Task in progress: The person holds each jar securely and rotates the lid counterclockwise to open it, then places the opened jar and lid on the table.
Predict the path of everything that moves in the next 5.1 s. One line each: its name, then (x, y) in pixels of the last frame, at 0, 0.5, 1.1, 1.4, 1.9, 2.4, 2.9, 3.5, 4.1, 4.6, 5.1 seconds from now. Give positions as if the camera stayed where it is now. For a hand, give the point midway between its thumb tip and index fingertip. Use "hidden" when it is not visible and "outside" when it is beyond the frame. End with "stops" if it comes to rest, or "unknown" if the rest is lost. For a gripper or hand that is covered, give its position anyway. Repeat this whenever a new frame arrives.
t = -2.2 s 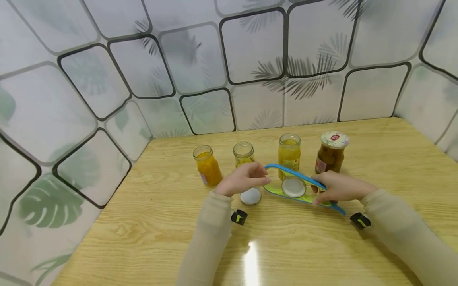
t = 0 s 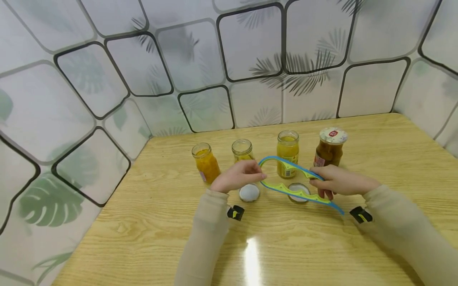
blue and green jar opener: (295, 182) (314, 147) (358, 106) (364, 98) (369, 94) (362, 98) (353, 101) (331, 120) (286, 174) (283, 180) (281, 176)
glass jar of dark brown fruit: (328, 153) (328, 153) (328, 153) (328, 153) (331, 156) (335, 169) (321, 192) (292, 216) (268, 201) (268, 202) (264, 200)
patterned white lid with red logo: (333, 135) (333, 135) (333, 135) (333, 135) (335, 136) (340, 149) (324, 173) (292, 197) (266, 181) (266, 181) (262, 175)
left hand: (263, 177) (262, 175) (293, 180) (320, 161) (329, 138) (338, 159) (325, 180) (295, 205) (272, 191) (276, 186) (271, 180)
right hand: (312, 184) (332, 159) (364, 130) (368, 125) (371, 125) (371, 121) (364, 122) (347, 140) (313, 179) (308, 182) (308, 180)

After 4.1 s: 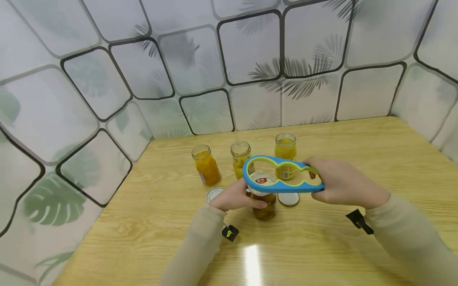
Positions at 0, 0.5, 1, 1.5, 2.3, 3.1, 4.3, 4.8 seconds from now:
blue and green jar opener: (282, 175) (280, 181) (278, 177) (274, 176) (267, 176) (274, 179) (284, 192) (285, 197)
glass jar of dark brown fruit: (264, 201) (265, 202) (260, 200) (258, 200) (253, 196) (258, 202) (261, 219) (262, 223)
patterned white lid with red logo: (262, 181) (262, 181) (258, 176) (254, 174) (248, 170) (254, 177) (263, 192) (264, 199)
left hand: (269, 191) (273, 187) (268, 181) (266, 178) (260, 172) (266, 180) (272, 199) (275, 206)
right hand: (308, 180) (304, 183) (304, 181) (300, 181) (297, 188) (303, 183) (309, 187) (307, 187)

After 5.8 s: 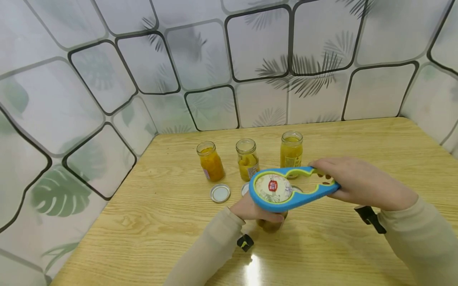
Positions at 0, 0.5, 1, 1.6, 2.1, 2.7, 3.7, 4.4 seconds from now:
blue and green jar opener: (292, 188) (294, 171) (293, 172) (295, 170) (299, 166) (337, 139) (368, 127) (380, 124)
glass jar of dark brown fruit: (271, 215) (270, 198) (269, 196) (272, 197) (270, 196) (274, 200) (342, 177) (344, 160)
left hand: (284, 200) (282, 187) (281, 185) (283, 189) (281, 190) (273, 194) (342, 171) (345, 153)
right hand: (313, 181) (318, 183) (318, 185) (321, 183) (327, 180) (359, 156) (392, 149) (402, 152)

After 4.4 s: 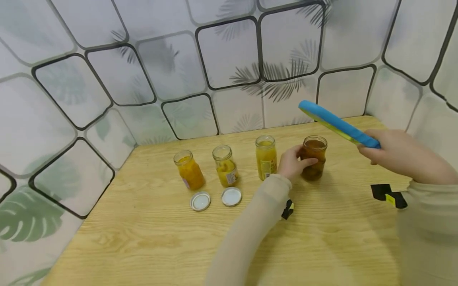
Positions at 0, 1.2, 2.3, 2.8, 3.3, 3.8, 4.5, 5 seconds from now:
blue and green jar opener: (339, 125) (328, 191) (334, 193) (328, 179) (353, 131) (350, 164) (349, 171) (350, 175)
left hand: (314, 152) (259, 185) (258, 186) (258, 186) (256, 185) stops
right hand: (359, 149) (349, 197) (354, 199) (356, 188) (375, 144) (373, 168) (364, 179) unknown

